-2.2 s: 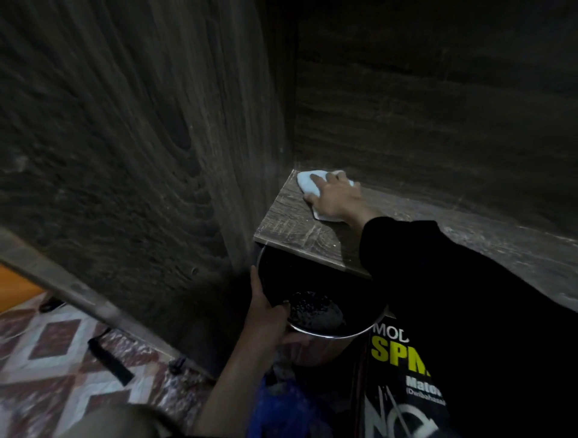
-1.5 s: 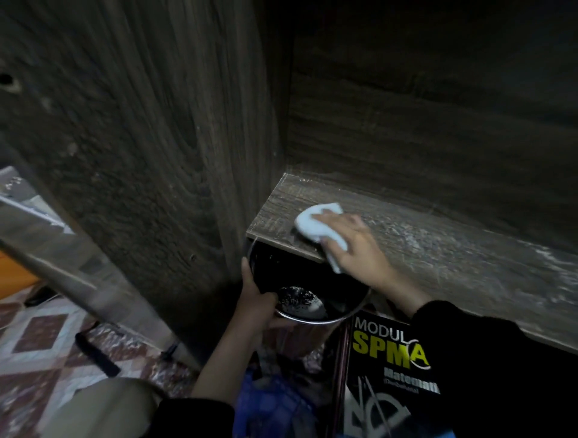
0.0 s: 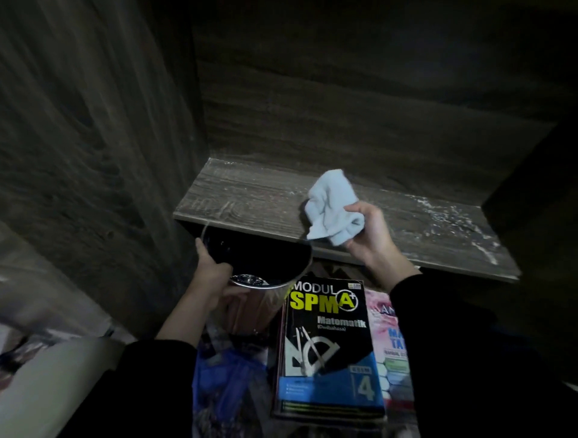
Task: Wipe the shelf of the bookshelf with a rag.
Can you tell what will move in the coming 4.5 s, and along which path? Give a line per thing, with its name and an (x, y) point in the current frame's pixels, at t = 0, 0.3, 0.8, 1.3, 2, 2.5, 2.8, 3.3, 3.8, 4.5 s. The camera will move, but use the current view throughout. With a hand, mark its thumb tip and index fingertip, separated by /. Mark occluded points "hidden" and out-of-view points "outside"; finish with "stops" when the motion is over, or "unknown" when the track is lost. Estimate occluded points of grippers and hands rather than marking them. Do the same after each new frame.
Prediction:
light blue rag: (332, 208) (462, 208) (475, 235) (384, 206) (249, 216) (292, 191) (243, 211) (261, 212) (393, 194) (461, 207)
right hand: (344, 210)/(325, 205) (471, 211)/(476, 190) (463, 239)/(481, 228) (374, 214)/(386, 198) (257, 232)/(250, 211) (297, 195)/(291, 177) (248, 228)/(242, 205) (268, 214)/(260, 197) (400, 195)/(399, 185) (456, 208)/(467, 200)

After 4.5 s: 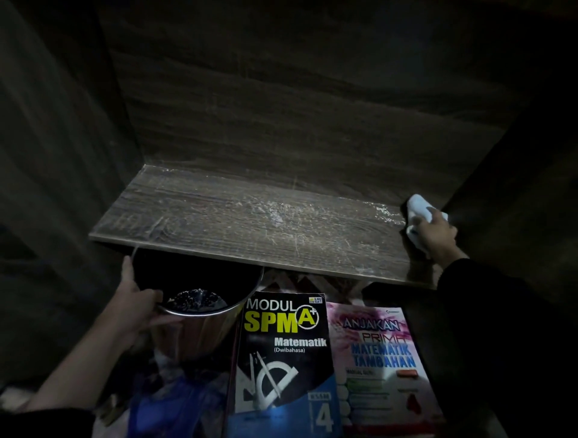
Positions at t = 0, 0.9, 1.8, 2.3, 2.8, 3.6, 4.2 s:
light blue rag: (421, 215) (350, 198) (295, 191) (205, 208) (169, 257) (218, 184) (187, 192)
shiny metal pot with black interior: (196, 298) (200, 296) (199, 293) (193, 291) (175, 300) (173, 292) (163, 289)
left hand: (163, 299)/(136, 256) (167, 297)/(139, 251) (172, 296)/(146, 245) (159, 298)/(131, 250) (152, 296)/(122, 254) (136, 300)/(98, 262) (127, 299)/(82, 265)
right hand: (416, 217)/(427, 207) (357, 201)/(352, 188) (287, 199)/(292, 189) (207, 214)/(198, 206) (176, 254)/(154, 243) (198, 193)/(214, 176) (188, 198)/(193, 183)

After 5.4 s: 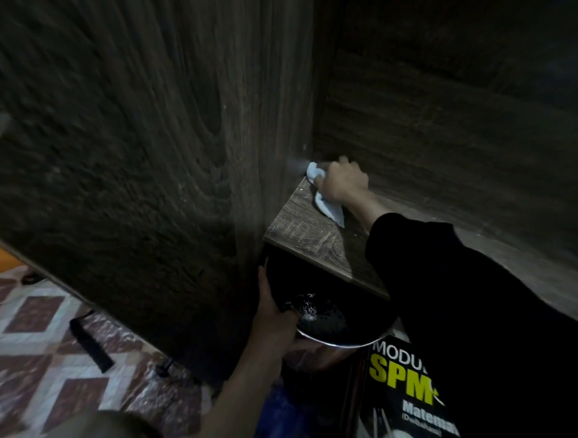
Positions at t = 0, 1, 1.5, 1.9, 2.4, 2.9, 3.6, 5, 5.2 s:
light blue rag: (323, 192) (297, 232) (414, 224) (316, 251) (291, 230) (290, 234) (360, 247) outside (494, 278)
shiny metal pot with black interior: (323, 311) (321, 314) (326, 311) (317, 315) (313, 315) (314, 315) (323, 319) (338, 327) (340, 326)
left hand: (300, 316)/(266, 261) (288, 312)/(256, 257) (292, 313)/(257, 258) (293, 312)/(256, 260) (288, 311)/(253, 258) (288, 312)/(251, 258) (294, 317)/(260, 262) (314, 319)/(293, 269) (312, 320)/(292, 267)
right hand: (316, 174)/(321, 168) (303, 251)/(282, 230) (411, 230)/(408, 211) (322, 281)/(308, 248) (294, 249)/(276, 230) (293, 244)/(274, 233) (372, 261)/(353, 237) outside (475, 287)/(489, 261)

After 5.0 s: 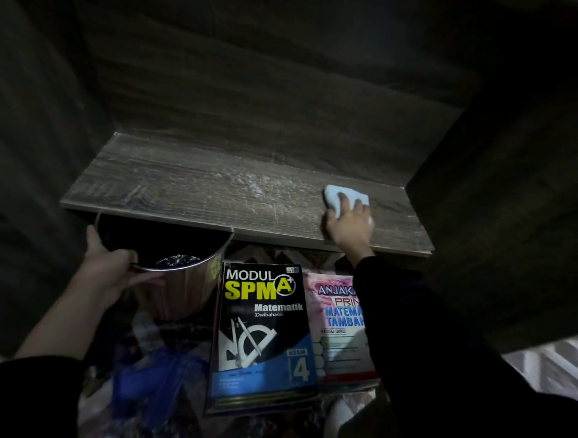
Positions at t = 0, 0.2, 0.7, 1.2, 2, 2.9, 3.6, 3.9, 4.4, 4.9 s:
light blue rag: (345, 200) (277, 189) (138, 208) (359, 172) (334, 181) (238, 171) (226, 156) (168, 161) (230, 161) (126, 177)
shiny metal pot with black interior: (170, 264) (170, 262) (165, 267) (172, 261) (176, 257) (173, 254) (168, 255) (167, 253) (162, 251) (156, 256)
left hand: (137, 262)/(110, 228) (135, 263)/(108, 226) (137, 260)/(98, 223) (141, 257)/(110, 220) (142, 259)/(116, 219) (144, 257)/(116, 216) (142, 256)/(99, 221) (139, 258)/(95, 220) (129, 259)/(84, 223) (127, 259)/(83, 221)
right hand: (332, 208)/(344, 192) (264, 199)/(274, 179) (150, 227)/(131, 204) (362, 181)/(362, 172) (307, 179)/(310, 175) (231, 158)/(232, 151) (206, 161)/(209, 150) (161, 173)/(146, 160) (219, 165)/(230, 150) (123, 192)/(118, 176)

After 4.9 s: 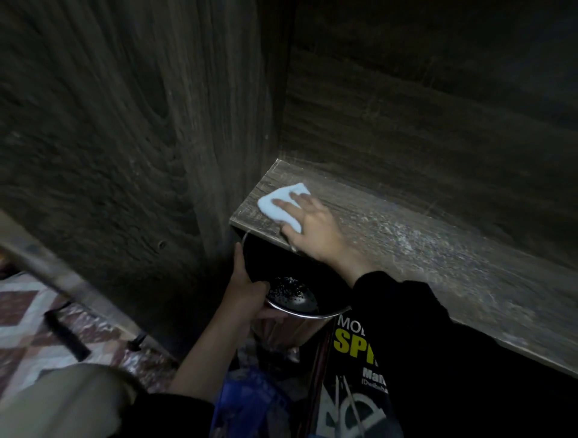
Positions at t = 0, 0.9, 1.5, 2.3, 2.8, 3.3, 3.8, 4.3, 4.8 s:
light blue rag: (284, 206) (291, 232) (299, 174) (288, 170) (273, 229) (264, 230) (309, 237) (518, 292) (318, 239)
shiny metal pot with black interior: (294, 293) (284, 296) (275, 286) (277, 285) (282, 287) (277, 292) (283, 294) (301, 302) (290, 300)
left hand: (269, 289)/(241, 240) (267, 288)/(236, 242) (252, 286)/(221, 238) (250, 287)/(222, 236) (248, 287)/(222, 236) (252, 282)/(220, 238) (262, 290)/(232, 244) (271, 298)/(254, 249) (274, 295)/(254, 246)
right hand: (280, 222)/(275, 203) (287, 258)/(282, 231) (285, 179)/(296, 165) (273, 173)/(278, 166) (273, 229)/(254, 227) (269, 251)/(252, 250) (296, 265)/(295, 242) (496, 298)/(511, 283) (305, 265)/(309, 225)

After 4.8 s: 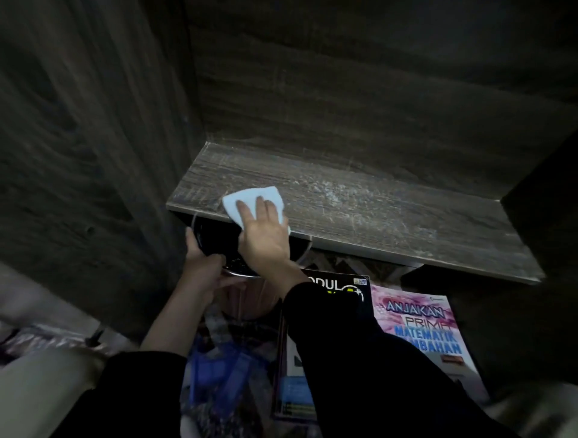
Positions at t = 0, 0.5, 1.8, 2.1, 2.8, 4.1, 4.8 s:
light blue rag: (254, 206) (318, 193) (365, 178) (411, 188) (348, 177) (222, 157) (219, 157)
shiny metal pot with black interior: (239, 266) (252, 264) (253, 260) (252, 262) (251, 259) (231, 255) (230, 254)
left hand: (222, 264)/(196, 226) (227, 261)/(197, 224) (232, 258)/(213, 221) (228, 261)/(209, 223) (226, 258)/(198, 221) (213, 260)/(178, 222) (205, 262)/(171, 224)
right hand: (246, 231)/(244, 196) (319, 194)/(314, 177) (372, 178)/(368, 167) (393, 186)/(401, 182) (338, 172)/(344, 168) (206, 146)/(212, 142) (210, 154)/(210, 136)

